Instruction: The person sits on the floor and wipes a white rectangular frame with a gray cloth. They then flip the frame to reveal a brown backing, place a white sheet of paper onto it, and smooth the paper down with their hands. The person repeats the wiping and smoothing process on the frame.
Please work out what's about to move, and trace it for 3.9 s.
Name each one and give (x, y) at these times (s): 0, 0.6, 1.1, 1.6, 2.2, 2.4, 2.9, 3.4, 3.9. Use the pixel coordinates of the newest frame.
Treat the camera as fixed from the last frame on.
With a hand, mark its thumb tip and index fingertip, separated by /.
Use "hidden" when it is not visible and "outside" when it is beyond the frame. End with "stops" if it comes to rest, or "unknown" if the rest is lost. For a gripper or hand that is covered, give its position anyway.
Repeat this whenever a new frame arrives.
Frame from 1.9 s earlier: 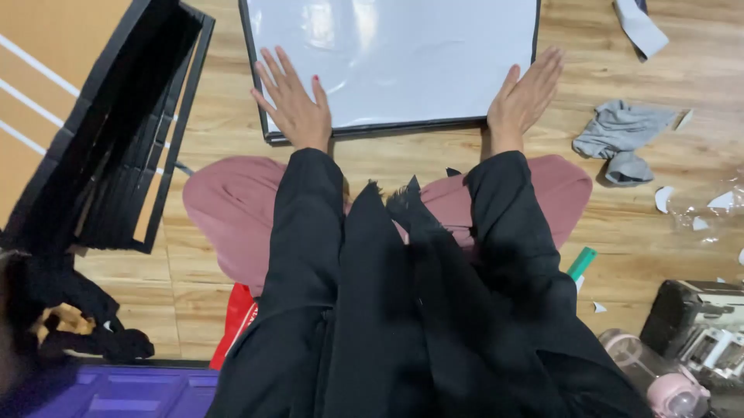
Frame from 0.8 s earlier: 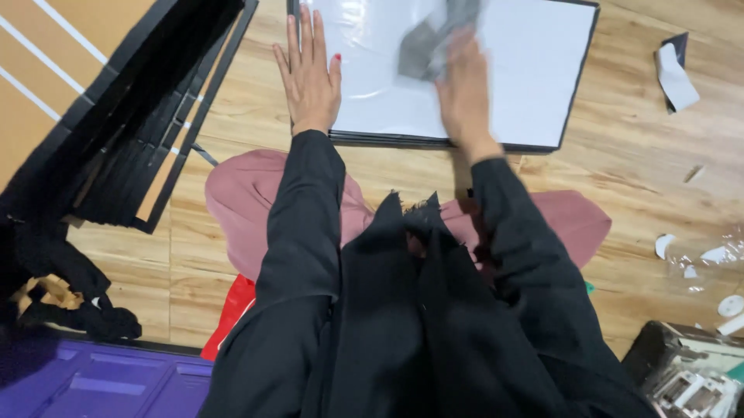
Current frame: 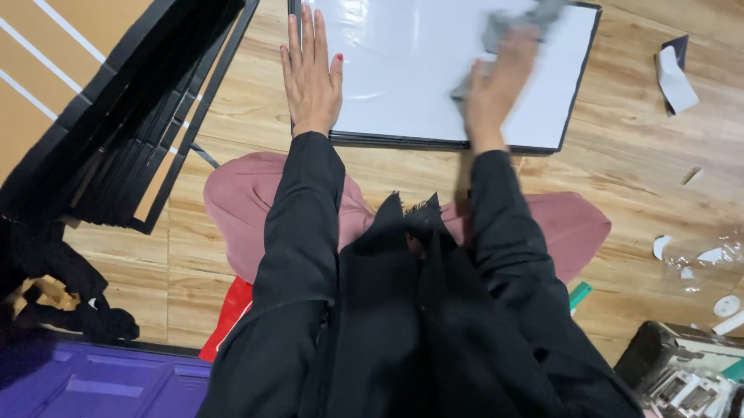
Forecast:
gray cloth: (507, 41) (507, 45) (359, 28) (555, 35) (486, 28) (481, 89) (541, 56) (585, 34) (466, 28)
left hand: (337, 51)/(319, 13) (342, 58)/(302, 15) (345, 61)/(297, 10) (348, 54)/(300, 11) (346, 54)/(296, 8) (348, 56)/(299, 11) (347, 55)/(298, 10) (349, 54)/(303, 9) (351, 61)/(303, 12)
right hand: (482, 59)/(513, 32) (500, 70)/(521, 36) (343, 50)/(362, 5) (546, 29)/(582, 11) (467, 50)/(494, 10) (455, 129)/(483, 93) (514, 93)/(549, 58) (569, 51)/(608, 31) (436, 66)/(457, 25)

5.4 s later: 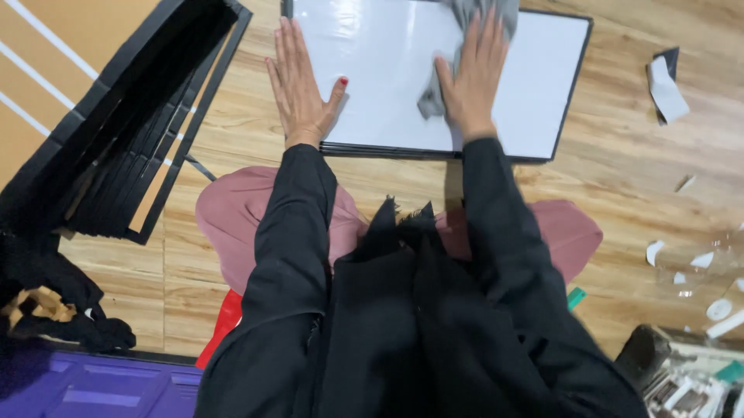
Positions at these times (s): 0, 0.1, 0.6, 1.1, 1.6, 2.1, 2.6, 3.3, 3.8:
gray cloth: (463, 35) (462, 46) (556, 51) (560, 138) (538, 109) (553, 138) (515, 125) (608, 67) (532, 58)
right hand: (438, 54)/(476, 15) (444, 38)/outside (544, 59)/(577, 28) (545, 186)/(555, 148) (524, 111)/(551, 85) (566, 150)/(555, 134) (518, 104)/(536, 107) (645, 43)/(665, 32) (557, 21)/(586, 8)

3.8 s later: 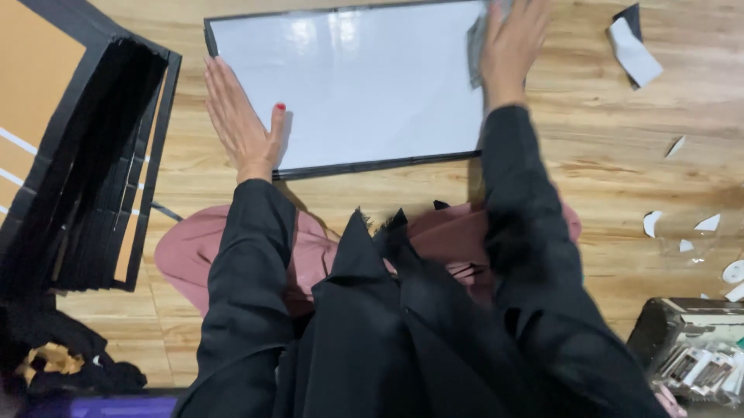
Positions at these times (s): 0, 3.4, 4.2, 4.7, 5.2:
gray cloth: (480, 46) hidden (282, 94) (307, 60) (344, 106)
left hand: (280, 106)/(218, 65) (167, 108)/(186, 64) (274, 121)/(228, 88) (306, 133)/(279, 86) (313, 118)/(276, 76)
right hand: (497, 5)/outside (256, 218)/(244, 211) (280, 123)/(277, 87) (306, 77)/(312, 36) (346, 132)/(353, 91)

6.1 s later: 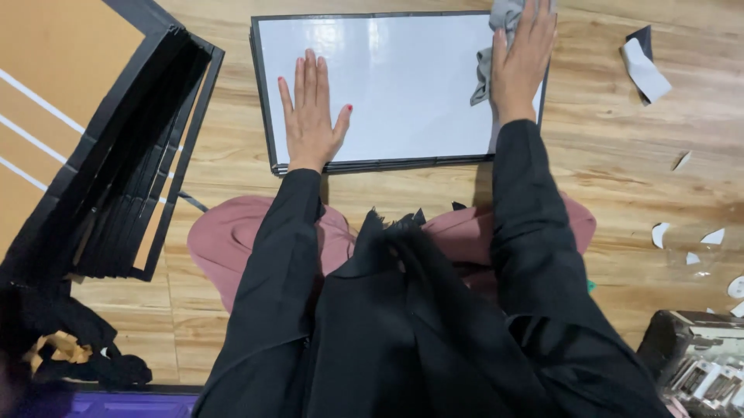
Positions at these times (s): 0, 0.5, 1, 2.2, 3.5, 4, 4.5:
gray cloth: (495, 46) (553, 125) (604, 201) (622, 227) (581, 144) stops
brown board with black border and white stripes: (52, 110) (52, 110) (13, 162) (317, 92) (415, 105) (408, 96) (406, 96)
brown board with black border and white stripes: hidden hidden hidden hidden (245, 114) (138, 127) (34, 140)
left hand: (348, 102)/(321, 60) (338, 108)/(302, 78) (156, 102)/(120, 93) (231, 119)/(145, 94) (196, 71)/(187, 86) unknown
right hand: (503, 30)/outside (550, 133)/(551, 121) (673, 208)/(612, 182) (625, 235)/(698, 235) (492, 142)/(530, 97) (484, 123)/(524, 83) (505, 110)/(532, 82)

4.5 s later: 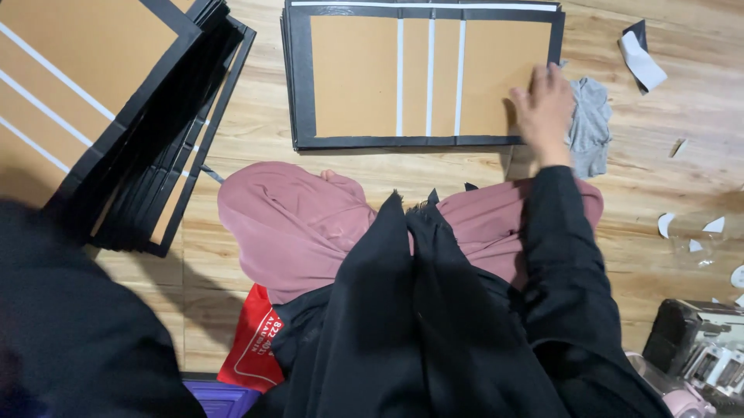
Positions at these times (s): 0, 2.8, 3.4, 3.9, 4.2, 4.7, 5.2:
glossy white paper sheet: hidden (504, 47) (441, 97) (434, 89) (436, 74) (436, 73) (450, 90)
left hand: (62, 40)/(56, 53) (310, 38)/(312, 33) (392, 102)/(388, 106) (362, 63)/(348, 17) (347, 18)/(366, 9) (325, 27)/(324, 23) (322, 59)/(321, 62)
right hand: (518, 90)/(543, 65) (600, 97)/(583, 89) (489, 85)/(487, 78) (498, 48)/(526, 7) (520, 8)/outside (558, 17)/(556, 3) (626, 48)/(627, 40)

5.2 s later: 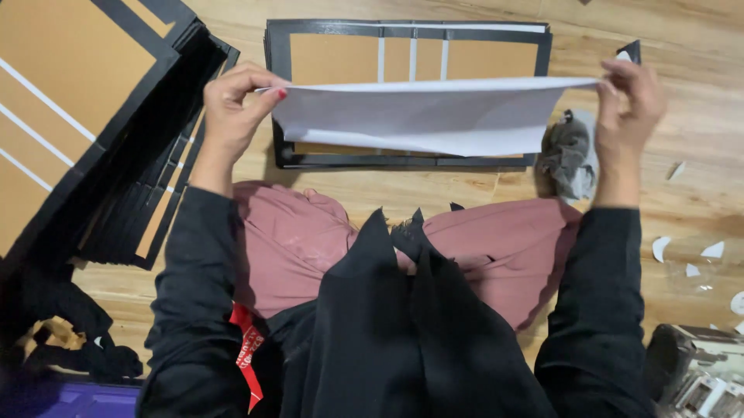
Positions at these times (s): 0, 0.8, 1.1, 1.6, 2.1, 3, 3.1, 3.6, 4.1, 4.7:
glossy white paper sheet: (418, 116) (409, 102) (406, 100) (408, 94) stops
left hand: (285, 87)/(285, 89) (282, 49)/(275, 63) (280, 48)/(273, 61) (282, 43)/(273, 57) (282, 39)/(274, 57) (281, 37)/(273, 56) (281, 38)/(273, 56) (284, 39)/(271, 59) (286, 43)/(266, 58) (277, 37)/(265, 57)
right hand: (603, 75)/(604, 66) (537, 42)/(542, 47) (535, 42)/(541, 52) (538, 41)/(545, 53) (539, 42)/(547, 54) (540, 43)/(550, 58) (540, 44)/(548, 55) (538, 47)/(547, 52) (538, 49)/(557, 60) (543, 41)/(550, 51)

